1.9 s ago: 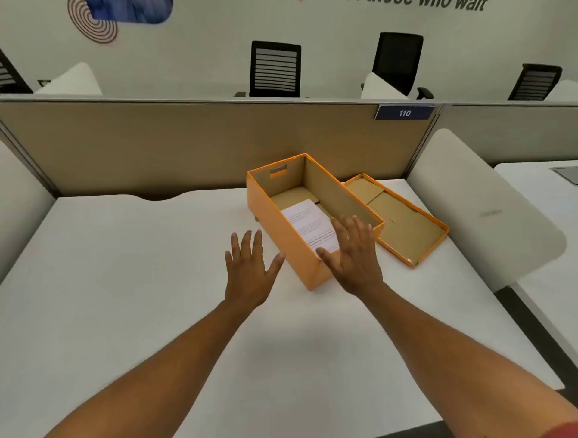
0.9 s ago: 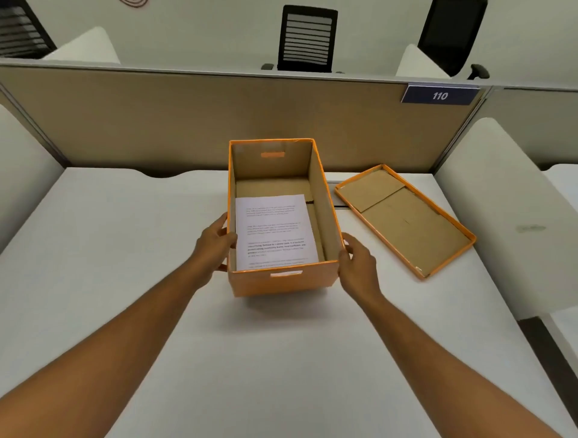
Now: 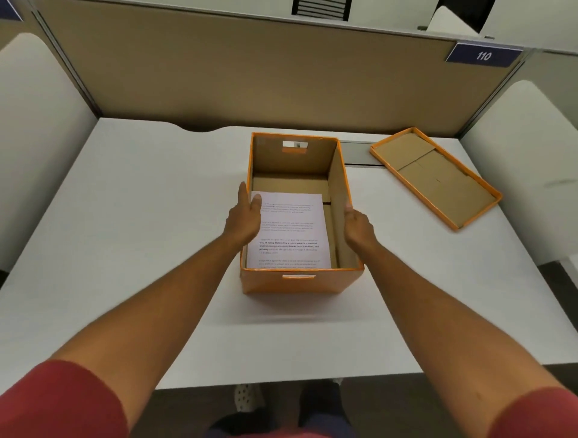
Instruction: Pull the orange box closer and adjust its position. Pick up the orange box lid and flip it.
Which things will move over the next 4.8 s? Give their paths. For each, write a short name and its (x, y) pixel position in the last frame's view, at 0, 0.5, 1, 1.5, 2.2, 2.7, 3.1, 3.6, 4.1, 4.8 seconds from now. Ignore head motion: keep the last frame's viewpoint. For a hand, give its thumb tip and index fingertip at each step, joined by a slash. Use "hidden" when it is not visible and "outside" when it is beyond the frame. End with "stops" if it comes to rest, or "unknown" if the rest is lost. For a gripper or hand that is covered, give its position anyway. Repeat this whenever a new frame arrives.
orange cardboard box: (297, 214) (297, 237) (295, 241) (277, 245) stops
orange box lid: (436, 177) (436, 177) (436, 177) (436, 177) (427, 182) (411, 229) (410, 245) (427, 230) (416, 219) (391, 235)
left hand: (260, 195)/(244, 182) (250, 234)/(236, 209) (257, 242)/(236, 210) (341, 215)/(325, 185) (419, 232)/(402, 220) (420, 230)/(393, 214) (419, 250)/(388, 225) (425, 237)/(396, 221) (489, 185)/(449, 180) (430, 195)/(409, 180)
right hand: (350, 201)/(340, 224) (350, 233)/(347, 258) (349, 236)/(345, 260) (368, 223)/(362, 230) (436, 235)/(441, 218) (449, 225)/(455, 209) (456, 245)/(476, 229) (503, 204)/(504, 185) (489, 197)/(492, 178) (453, 225)/(443, 231)

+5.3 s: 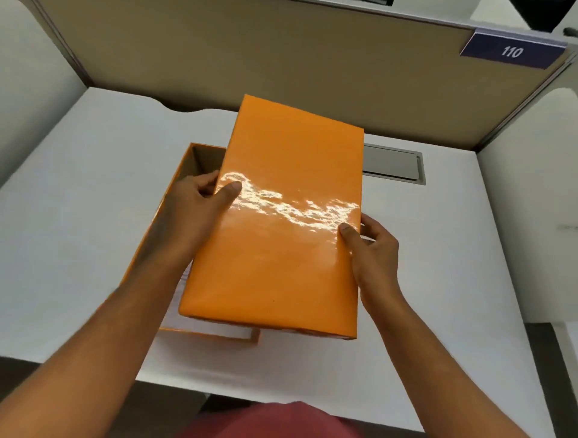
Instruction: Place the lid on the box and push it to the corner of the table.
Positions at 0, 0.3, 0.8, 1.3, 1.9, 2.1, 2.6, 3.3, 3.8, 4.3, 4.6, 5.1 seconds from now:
orange cardboard box: (185, 248) hidden hidden hidden hidden hidden hidden hidden hidden hidden (61, 251) (59, 245)
orange box lid: (283, 221) (185, 235) (176, 241) (180, 238) (206, 237) (208, 237) (209, 238) (175, 229) (173, 226) (37, 163) outside outside
left hand: (238, 179)/(233, 171) (158, 191)/(153, 185) (158, 206)/(160, 199) (161, 211)/(160, 202) (180, 139)/(180, 130) (190, 140)/(193, 134) (181, 138)/(179, 138) (169, 213)/(175, 208) (166, 212)/(176, 210) (53, 156)/(68, 160) outside/(15, 139) outside
right hand: (349, 220)/(361, 210) (270, 233)/(272, 224) (265, 243)/(274, 233) (266, 244)/(281, 233) (282, 153)/(291, 147) (283, 152)/(284, 154) (287, 151)/(295, 154) (247, 216)/(268, 230) (236, 222)/(259, 229) (102, 156)/(167, 173) (38, 129)/(101, 151) (70, 136)/(125, 145)

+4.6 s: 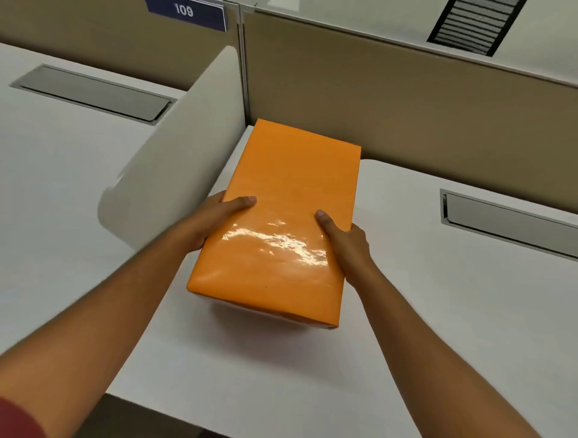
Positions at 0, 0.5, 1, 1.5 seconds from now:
orange cardboard box: (269, 316) (250, 300) (248, 286) (245, 234)
orange box lid: (284, 221) (268, 214) (266, 200) (262, 155)
left hand: (255, 198)/(249, 198) (238, 194)/(208, 171) (254, 222)/(250, 191) (251, 172)/(248, 146)
right hand: (320, 208)/(331, 218) (310, 203)/(340, 209) (258, 231)/(278, 202) (254, 178)/(273, 158)

